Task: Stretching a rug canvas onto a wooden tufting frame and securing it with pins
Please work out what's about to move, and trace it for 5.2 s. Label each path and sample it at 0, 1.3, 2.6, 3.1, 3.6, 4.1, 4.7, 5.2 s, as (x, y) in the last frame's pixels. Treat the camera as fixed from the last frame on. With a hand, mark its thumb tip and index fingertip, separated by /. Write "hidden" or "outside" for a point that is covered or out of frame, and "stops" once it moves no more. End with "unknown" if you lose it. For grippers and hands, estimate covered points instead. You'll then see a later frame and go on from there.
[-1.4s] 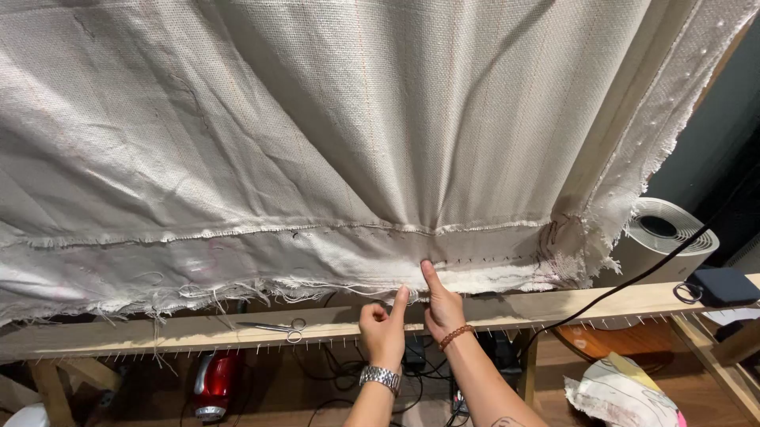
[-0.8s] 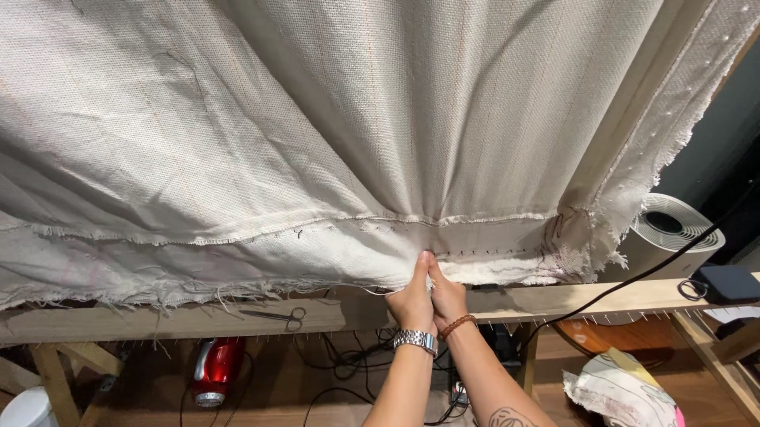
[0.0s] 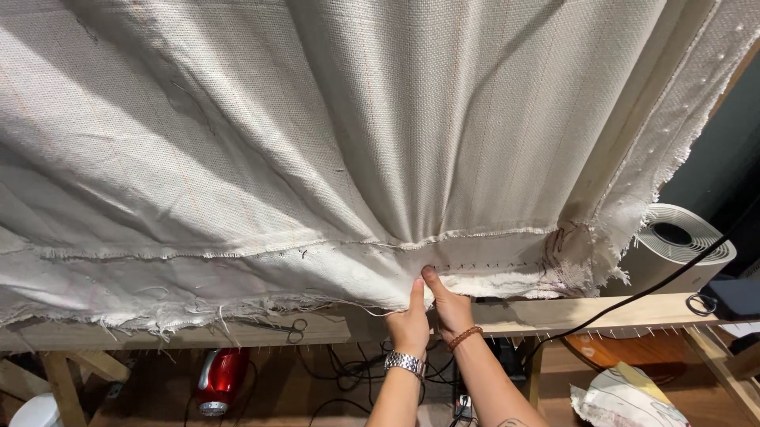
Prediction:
white tufting canvas cloth: (349, 152) (343, 147) (344, 146) (340, 145) (339, 143) (324, 141) (316, 128) (319, 126)
left hand: (429, 292)/(414, 295) (408, 266)/(390, 268) (400, 292)/(385, 289) (397, 278)/(381, 275) (396, 292)/(378, 289) (388, 277)/(365, 283) (367, 275)/(364, 285) (355, 269)/(357, 276)
right hand: (423, 269)/(439, 292) (415, 267)/(435, 288) (407, 261)/(422, 282) (398, 270)/(420, 283) (399, 283)/(429, 292) (388, 282)/(409, 294) (389, 266)/(402, 287) (380, 263)/(390, 273)

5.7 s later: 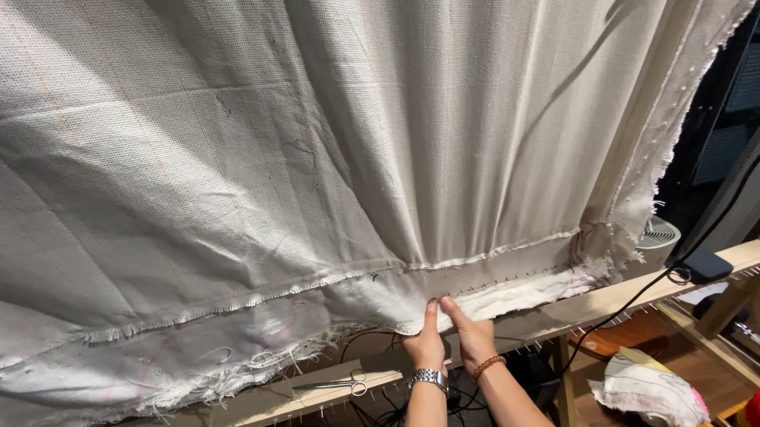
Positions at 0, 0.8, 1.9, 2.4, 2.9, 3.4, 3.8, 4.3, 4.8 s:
left hand: (435, 302)/(430, 314) (437, 294)/(429, 312) (427, 305)/(426, 326) (436, 307)/(407, 337) (435, 315)/(417, 336) (429, 317)/(412, 332) (426, 311)/(393, 336) (422, 308)/(417, 326) (416, 316)/(410, 324)
right hand: (455, 299)/(457, 302) (444, 296)/(459, 319) (446, 299)/(454, 315) (598, 237)/(530, 240) (660, 238)/(593, 219) (540, 258)/(489, 264) (454, 300)/(445, 304) (447, 312)/(436, 311) (436, 309)/(430, 310)

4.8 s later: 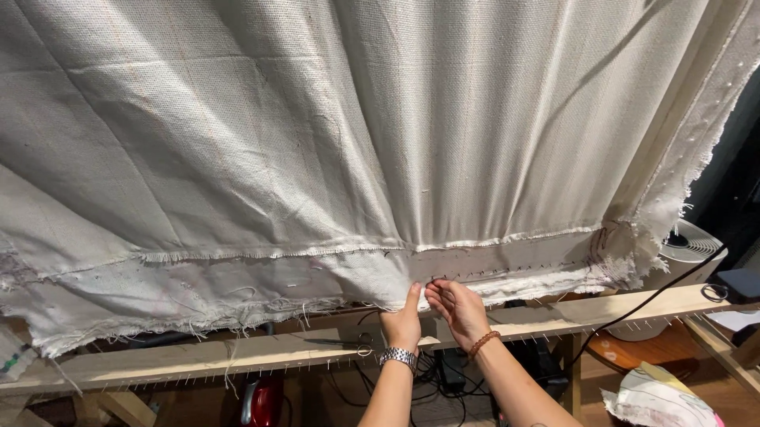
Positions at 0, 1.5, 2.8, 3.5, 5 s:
white tufting canvas cloth: (380, 159) (373, 162) (366, 159) (365, 159) (366, 150)
left hand: (419, 285)/(414, 294) (407, 289)/(403, 297) (397, 277)/(394, 293) (391, 288)/(397, 306) (390, 280)/(391, 309)
right hand: (440, 282)/(435, 284) (424, 281)/(427, 284) (414, 283)/(429, 289) stops

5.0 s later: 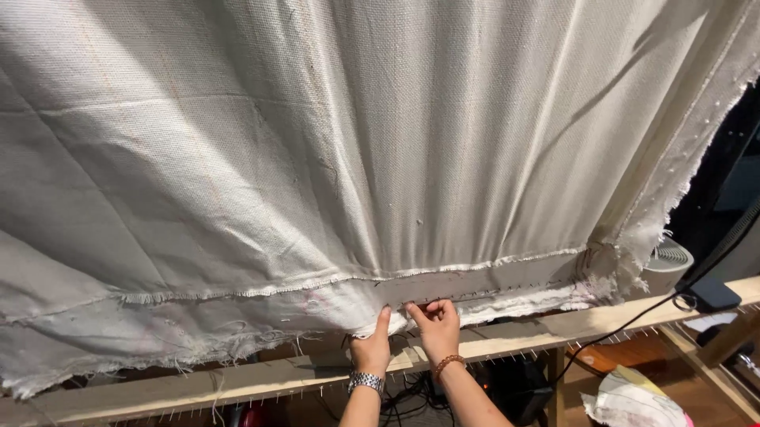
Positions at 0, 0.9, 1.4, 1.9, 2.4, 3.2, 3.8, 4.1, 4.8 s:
white tufting canvas cloth: (362, 176) (343, 170) (358, 175) (361, 183) (362, 185) (358, 188) (351, 187) (346, 185) (343, 188)
left hand: (390, 308)/(390, 336) (401, 295)/(384, 314) (402, 301)/(378, 323) (394, 309)/(378, 323) (395, 308)/(381, 329) (383, 309)/(364, 325) (373, 314)/(358, 333) (371, 310)/(348, 330) (358, 318)/(338, 332)
right hand: (409, 306)/(427, 311) (419, 295)/(421, 298) (410, 304)/(401, 313) (407, 303)/(394, 310) (398, 305)/(392, 312) (391, 304)/(391, 316) (391, 305)/(390, 315) (371, 316)/(382, 315) (371, 305)/(380, 309)

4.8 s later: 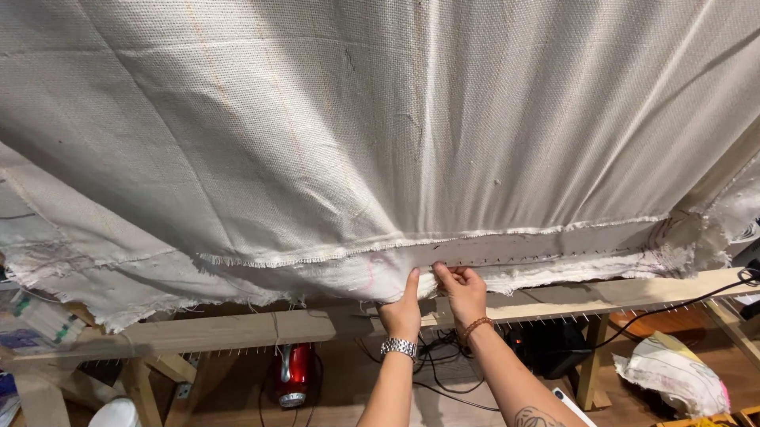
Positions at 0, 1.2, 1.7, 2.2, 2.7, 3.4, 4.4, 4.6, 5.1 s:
white tufting canvas cloth: (410, 142) (402, 141) (397, 146) (397, 143) (389, 144) (386, 149) (380, 147) (376, 149) (371, 153)
left hand: (425, 277)/(400, 288) (414, 275)/(399, 291) (401, 281)/(386, 296) (399, 271)/(378, 278) (392, 275)/(360, 296) (377, 287)/(360, 300) (371, 276)/(346, 290) (345, 286)/(319, 309) (353, 293)/(332, 295)
right hand: (434, 264)/(442, 269) (422, 268)/(424, 274) (422, 268)/(424, 274) (412, 273)/(417, 277) (408, 269)/(409, 275) (408, 269)/(408, 277) (375, 280)/(377, 283) (371, 278)/(371, 283) (368, 274)/(372, 282)

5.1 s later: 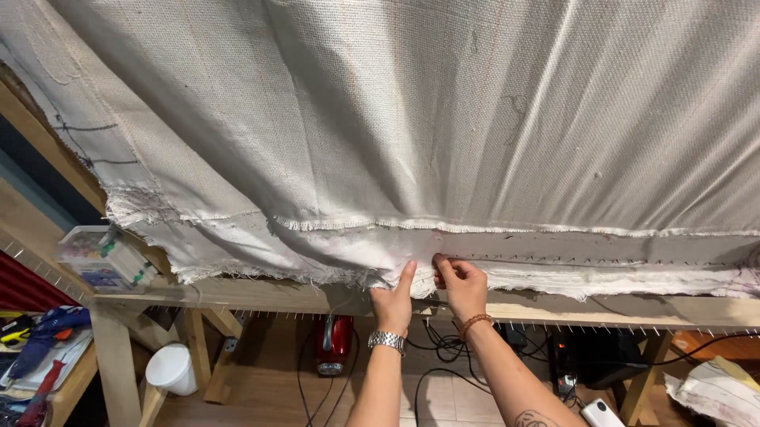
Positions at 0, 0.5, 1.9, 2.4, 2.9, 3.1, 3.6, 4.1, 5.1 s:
white tufting canvas cloth: (454, 133) (449, 135) (447, 129) (443, 127) (437, 130) (438, 130) (438, 133) (433, 132) (430, 132)
left hand: (420, 274)/(395, 274) (409, 288)/(389, 283) (401, 277)/(389, 273) (399, 279)/(391, 271) (399, 273)/(381, 265) (398, 267)/(377, 263) (391, 275)/(380, 278) (382, 275)/(368, 280) (380, 275)/(360, 275)
right hand: (437, 258)/(439, 266) (434, 258)/(437, 266) (413, 260)/(418, 271) (401, 258)/(401, 275) (400, 257)/(399, 275) (399, 258)/(399, 275) (401, 258)/(401, 277) (400, 257)/(403, 276) (376, 258)/(379, 274)

